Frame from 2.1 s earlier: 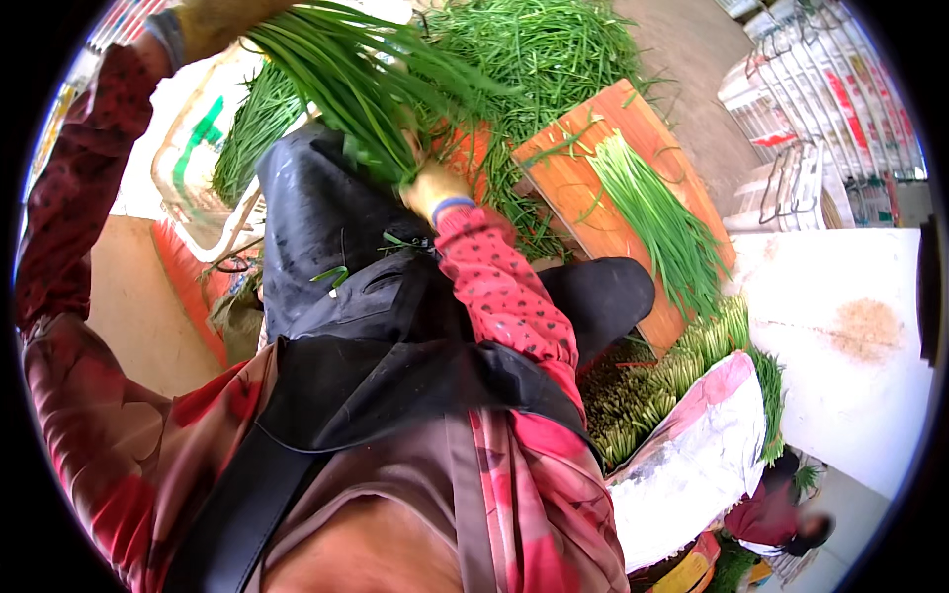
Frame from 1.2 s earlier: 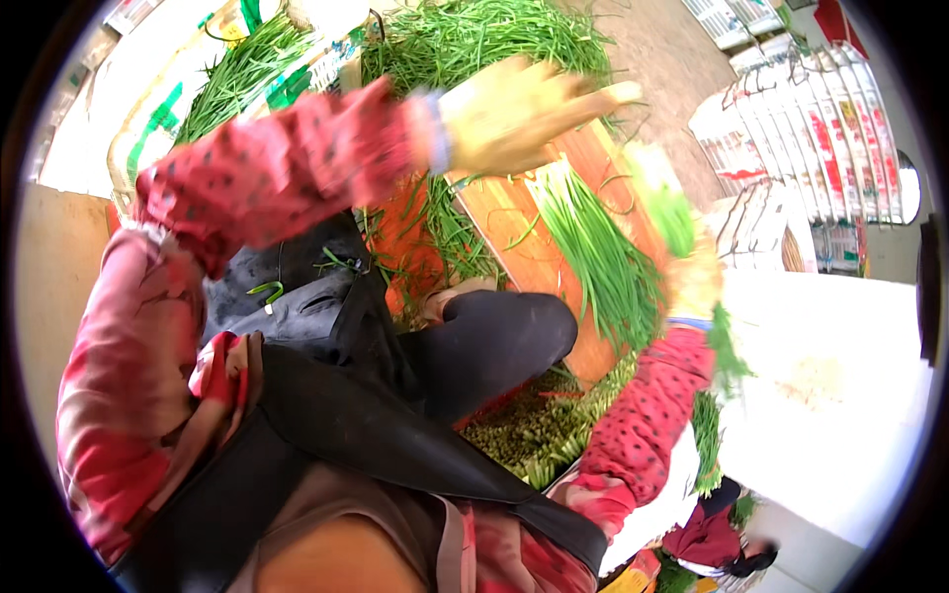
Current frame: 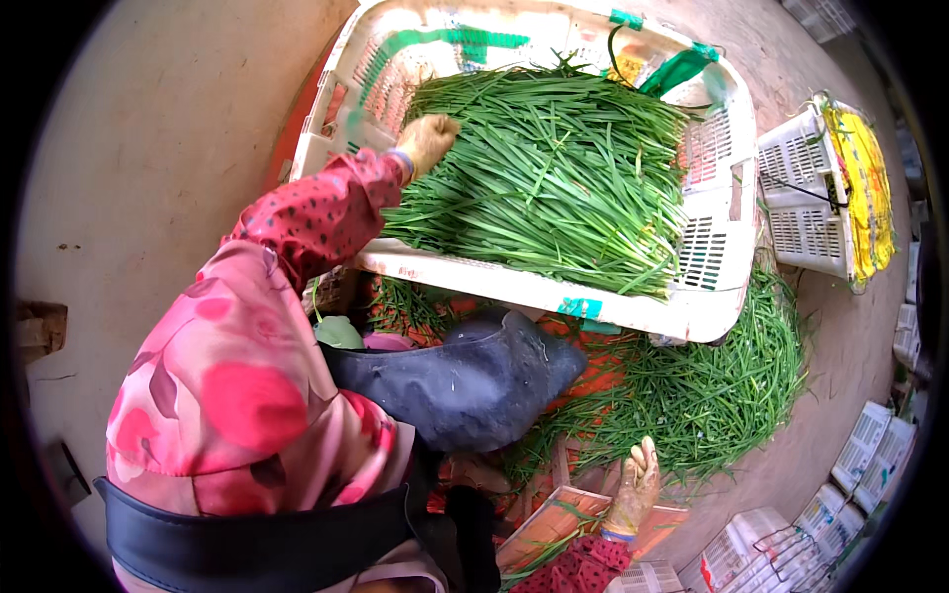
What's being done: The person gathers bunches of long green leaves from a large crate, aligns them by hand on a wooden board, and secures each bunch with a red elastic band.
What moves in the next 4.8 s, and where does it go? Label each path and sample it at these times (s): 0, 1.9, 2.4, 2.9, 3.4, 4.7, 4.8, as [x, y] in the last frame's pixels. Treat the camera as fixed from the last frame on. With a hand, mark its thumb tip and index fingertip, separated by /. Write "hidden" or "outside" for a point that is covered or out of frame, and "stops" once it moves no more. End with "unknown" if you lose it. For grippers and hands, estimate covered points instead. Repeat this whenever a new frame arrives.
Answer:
bunch of long green leaves: hidden [469, 117] [482, 135] [493, 158] [501, 168] [464, 110] [457, 107]
left hand: [449, 136]/[454, 123] [440, 108]/[440, 98] [471, 185]/[468, 163] [491, 127]/[476, 145] [504, 125]/[496, 145] [435, 134]/[443, 148] [438, 131]/[447, 147]
right hand: [628, 461]/[648, 441] [487, 164]/[494, 171] [498, 150]/[488, 158] [521, 142]/[503, 152] [505, 173]/[504, 181] [454, 143]/[467, 152] [482, 138]/[489, 167]

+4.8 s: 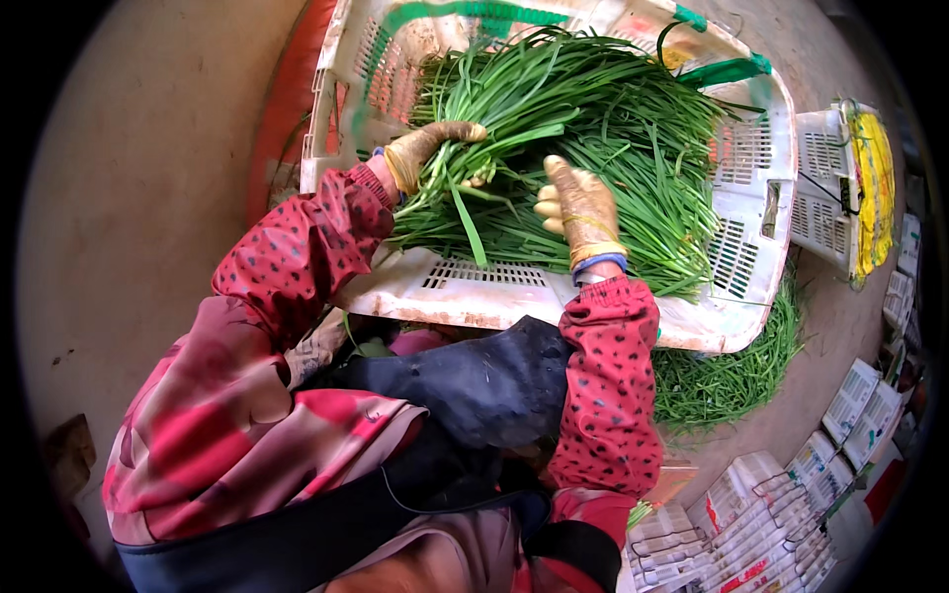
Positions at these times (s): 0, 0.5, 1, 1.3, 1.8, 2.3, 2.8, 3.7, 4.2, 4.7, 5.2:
bunch of long green leaves: [504, 104] [567, 144] [595, 174] [794, 158] [647, 343] [621, 456] [674, 526] [610, 427] [620, 420] [530, 499] [539, 474]
left hand: [484, 134]/[492, 151] [513, 181]/[498, 156] [497, 189]/[504, 136] [499, 191]/[505, 137] [532, 190]/[530, 149] [612, 469]/[639, 449] [603, 526]/[643, 506] [557, 421]/[575, 403] [551, 419]/[575, 393] [555, 477]/[561, 502] [458, 490]/[465, 481]
right hand: [547, 156]/[543, 178] [543, 178]/[534, 183] [627, 197]/[570, 190] [834, 330]/[768, 229] [645, 427]/[602, 384] [536, 501]/[567, 455] [599, 515]/[637, 494] [571, 437]/[586, 427] [584, 417]/[598, 414] [513, 493]/[546, 489] [579, 453]/[569, 408]

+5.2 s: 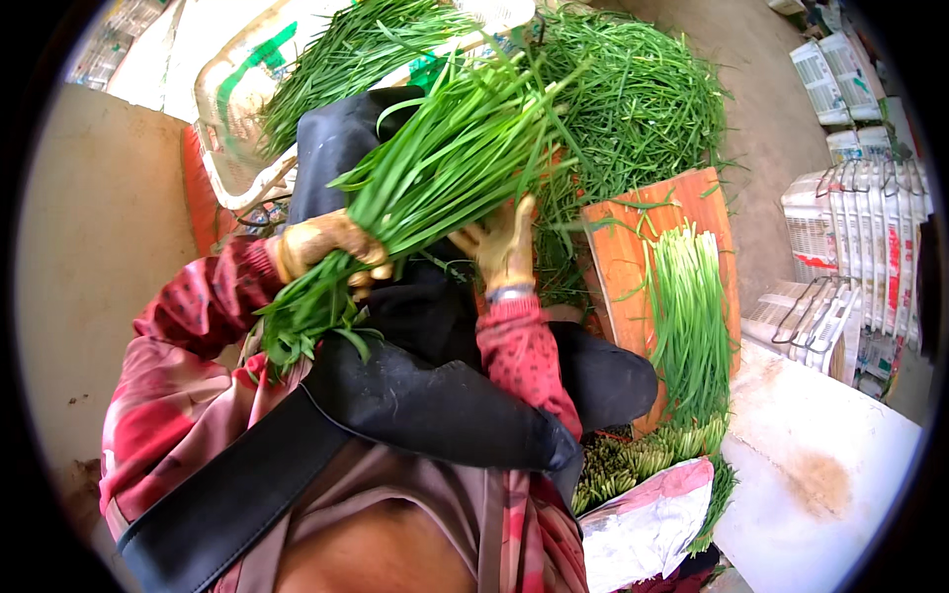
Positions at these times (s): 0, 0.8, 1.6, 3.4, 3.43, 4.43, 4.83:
bunch of long green leaves: [430, 178] [345, 257] [370, 272] [386, 301] [381, 300] [341, 196] [341, 198]
left hand: [368, 250]/[388, 257] [294, 358]/[328, 319] [293, 353]/[321, 328] [299, 335]/[320, 290] [297, 338]/[319, 292] [256, 281]/[272, 277] [262, 286]/[274, 278]
right hand: [530, 202]/[499, 194] [450, 230]/[482, 211] [531, 198]/[542, 191] [499, 243]/[508, 255] [510, 233]/[515, 245] [430, 217]/[436, 189] [502, 231]/[482, 236]

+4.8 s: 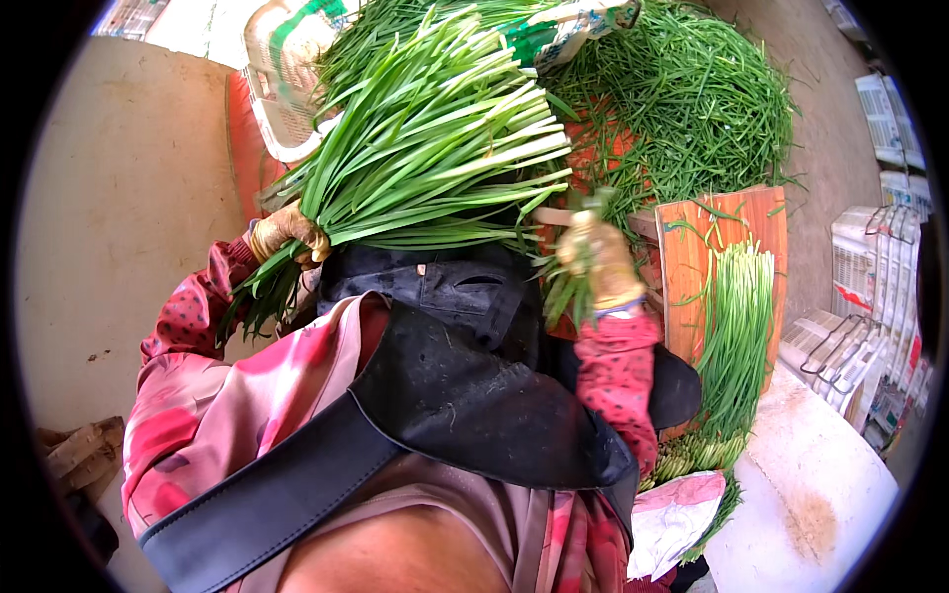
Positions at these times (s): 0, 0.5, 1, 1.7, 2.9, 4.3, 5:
bunch of long green leaves: [412, 160] [413, 163] [437, 184] [451, 213] [456, 182] [460, 179] [442, 156]
left hand: [316, 246]/[329, 238] [320, 248]/[338, 230] [328, 255]/[342, 245] [340, 262]/[351, 251] [333, 239]/[346, 230] [333, 245]/[358, 231] [324, 222]/[344, 216]
right hand: [584, 221]/[561, 222] [657, 130]/[619, 119] [613, 208]/[596, 199] [669, 205]/[655, 193] [757, 154]/[737, 143] [580, 130]/[570, 118] [541, 101]/[546, 82]

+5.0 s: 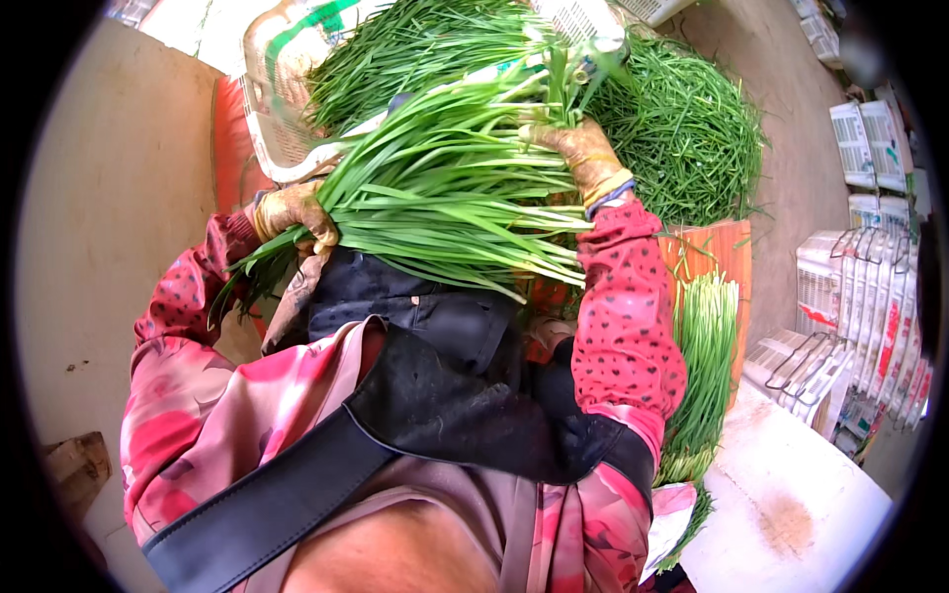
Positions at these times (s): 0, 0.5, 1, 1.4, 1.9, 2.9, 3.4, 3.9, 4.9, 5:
bunch of long green leaves: [437, 181] [422, 178] [421, 168] [410, 161] [408, 169] [453, 189] [421, 179] [409, 186] [415, 196] [420, 198]
left hand: [322, 235]/[341, 231] [323, 237]/[330, 233] [331, 233]/[338, 229] [327, 237]/[328, 239] [299, 237]/[304, 256] [364, 172]/[407, 119] [336, 217]/[350, 161] [323, 217]/[348, 175] [336, 235]/[349, 182] [336, 233]/[349, 182]
right hand: [533, 136]/[537, 118] [507, 165]/[531, 163] [513, 222]/[534, 211] [516, 181]/[526, 174] [658, 187]/[684, 182] [609, 192]/[585, 163] [511, 254]/[527, 232] [501, 161]/[510, 162] [511, 157]/[526, 147] [492, 163]/[497, 151]

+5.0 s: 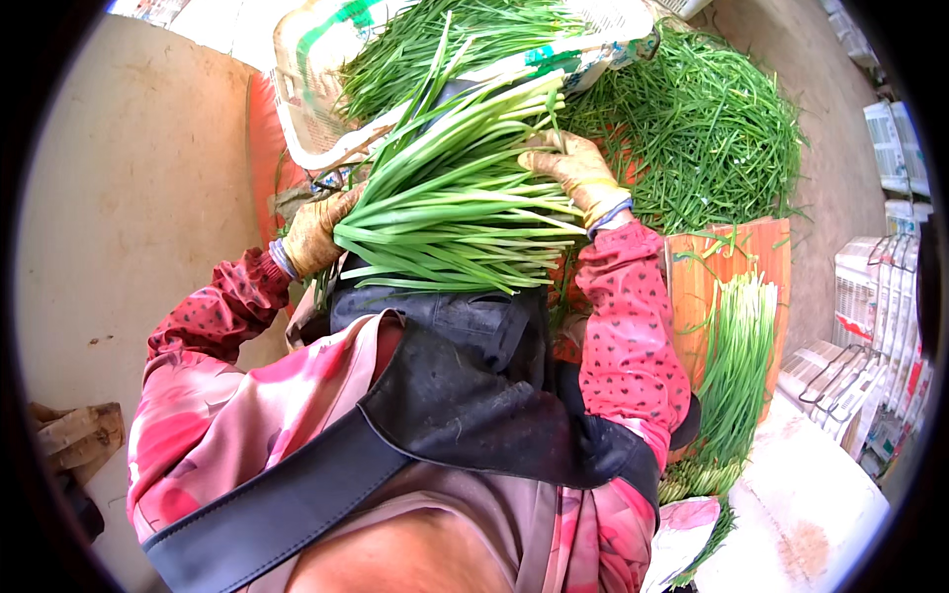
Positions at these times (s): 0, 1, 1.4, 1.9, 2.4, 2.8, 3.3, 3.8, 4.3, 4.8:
bunch of long green leaves: [448, 197] [435, 186] [446, 188] [601, 143] [476, 262] [480, 271] [515, 304] [534, 298] [509, 287] [582, 285]
left hand: [363, 233]/[374, 183] [345, 218]/[360, 168] [352, 208]/[381, 156] [543, 83]/[603, 60] [366, 306]/[399, 231] [552, 170]/[560, 143] [568, 263]/[565, 289] [543, 277]/[568, 280] [552, 260]/[555, 279] [511, 279]/[531, 274]
right hand: [520, 161]/[525, 147] [523, 257]/[525, 251] [612, 282]/[627, 273] [509, 232]/[487, 225] [574, 247]/[560, 230] [600, 250]/[591, 228] [622, 241]/[620, 219] [622, 382]/[597, 337] [626, 239]/[623, 207] [794, 217]/[761, 207]

